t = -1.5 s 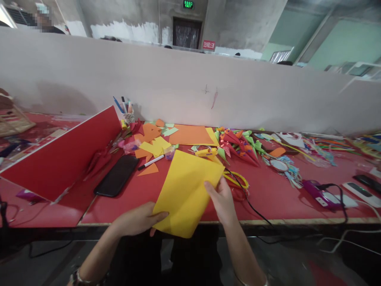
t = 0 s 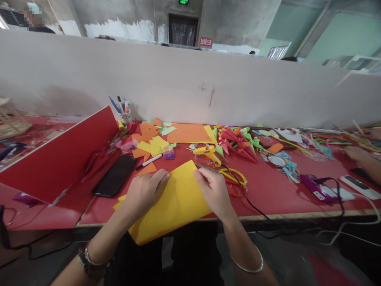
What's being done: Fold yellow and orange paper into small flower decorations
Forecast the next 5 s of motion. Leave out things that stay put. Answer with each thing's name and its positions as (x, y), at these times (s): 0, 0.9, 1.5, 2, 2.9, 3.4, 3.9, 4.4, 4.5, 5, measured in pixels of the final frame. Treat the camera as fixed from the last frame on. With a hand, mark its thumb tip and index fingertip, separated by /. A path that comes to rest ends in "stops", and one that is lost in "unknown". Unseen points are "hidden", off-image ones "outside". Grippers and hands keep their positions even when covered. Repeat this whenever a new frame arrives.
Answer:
large yellow paper sheet: (171, 203) (170, 205) (170, 187) (170, 186) (170, 186) (169, 186) (170, 186) (171, 186) (172, 191) (172, 197)
left hand: (165, 176)/(161, 183) (168, 176)/(160, 183) (165, 169)/(167, 170) (168, 169)/(170, 167) (150, 216)/(160, 194) (149, 216)/(160, 194) (149, 215)/(160, 194) (166, 224)/(175, 197) (168, 222)/(176, 207) (179, 197)/(174, 199)
right hand: (195, 172)/(204, 186) (202, 168)/(206, 182) (173, 213)/(171, 192) (172, 224)/(167, 205) (157, 237)/(152, 214) (171, 220)/(167, 208) (199, 203)/(195, 197) (190, 209)/(187, 190) (180, 224)/(176, 203) (182, 196)/(186, 202)

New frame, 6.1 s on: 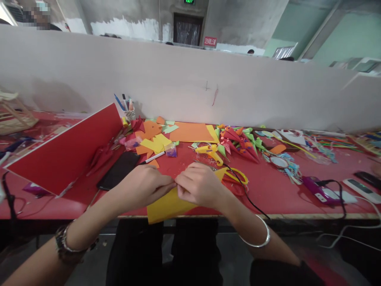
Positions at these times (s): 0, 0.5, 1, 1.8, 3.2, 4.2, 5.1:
large yellow paper sheet: (180, 199) (173, 189) (174, 180) (186, 178) (171, 181) (174, 191) (178, 181)
right hand: (183, 181)/(184, 186) (208, 168)/(208, 174) (182, 166)/(186, 171) (203, 162)/(202, 168) (172, 208)/(178, 187) (180, 194)/(175, 190) (213, 170)/(205, 168)

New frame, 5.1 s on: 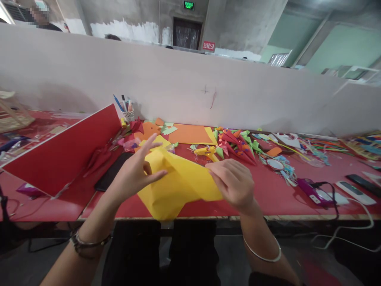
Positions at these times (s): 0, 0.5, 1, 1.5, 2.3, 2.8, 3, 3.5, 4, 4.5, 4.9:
large yellow paper sheet: (177, 182) (176, 177) (175, 176) (180, 206) (175, 179) (177, 179) (174, 179) (176, 180) stops
left hand: (162, 168)/(159, 142) (154, 156)/(153, 163) unknown
right hand: (212, 171)/(205, 169) (217, 165)/(218, 153) (205, 172)/(203, 170) (205, 199)/(197, 193) (200, 190)/(206, 198) (200, 190)/(206, 198) (202, 190)/(205, 197) stops

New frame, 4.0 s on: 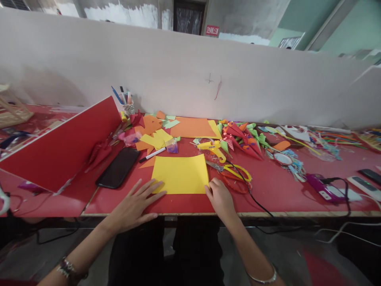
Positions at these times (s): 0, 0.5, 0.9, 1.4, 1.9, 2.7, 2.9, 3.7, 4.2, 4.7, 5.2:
large yellow paper sheet: (180, 175) (180, 174) (181, 174) (180, 174) (180, 174) (179, 174) (178, 175) (176, 175) (173, 181) (181, 205) (179, 189)
left hand: (157, 215)/(167, 192) (194, 222)/(199, 193) (173, 215)/(182, 193) (145, 208)/(155, 193) (141, 205)/(152, 194) (163, 181)/(154, 165) (160, 183)/(153, 166) (156, 177)/(149, 165) (147, 177)/(147, 176) (155, 208)/(165, 196) (150, 203)/(158, 205)
right hand: (207, 185)/(209, 193) (208, 185)/(209, 192) (208, 185)/(209, 193) (189, 194)/(185, 180) (188, 205)/(185, 190) (201, 182)/(205, 165) (202, 181)/(206, 165) (204, 179)/(205, 182) (203, 185)/(207, 168) (210, 199)/(206, 197) (209, 191)/(204, 192)

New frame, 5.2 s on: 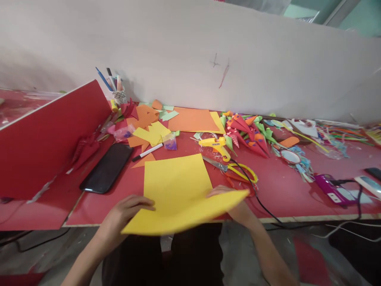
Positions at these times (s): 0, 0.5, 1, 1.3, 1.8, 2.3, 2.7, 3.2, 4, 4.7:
large yellow paper sheet: (178, 195) (178, 181) (177, 182) (177, 181) (176, 181) (179, 181) (179, 181) (176, 185) (169, 192) (202, 199)
left hand: (145, 212)/(153, 212) (151, 200)/(140, 213) (148, 199)/(140, 213) (149, 200)/(139, 214) (149, 210)/(162, 190) (148, 211)/(161, 188) unknown
right hand: (213, 198)/(206, 198) (205, 185)/(209, 188) (206, 182)/(207, 181) (206, 183)/(207, 181) (206, 183)/(207, 178) (170, 214)/(160, 201) (169, 229)/(169, 207) (220, 212)/(216, 197) (184, 219)/(186, 221) (220, 191)/(215, 195)

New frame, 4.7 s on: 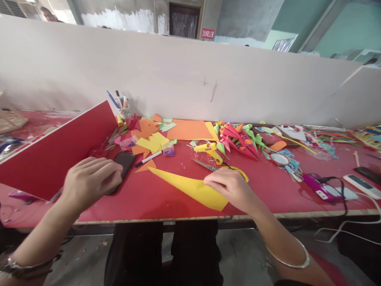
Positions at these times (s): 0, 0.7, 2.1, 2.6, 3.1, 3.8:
large yellow paper sheet: (192, 189) (183, 194) (180, 182) (181, 174) (175, 183) (176, 185)
left hand: (121, 172)/(123, 174) (170, 187)/(158, 196) unknown
right hand: (205, 182)/(202, 187) (178, 185)/(174, 188) (197, 163)/(193, 169) (206, 157)/(205, 156) (164, 211)/(178, 189) (166, 221)/(176, 197)

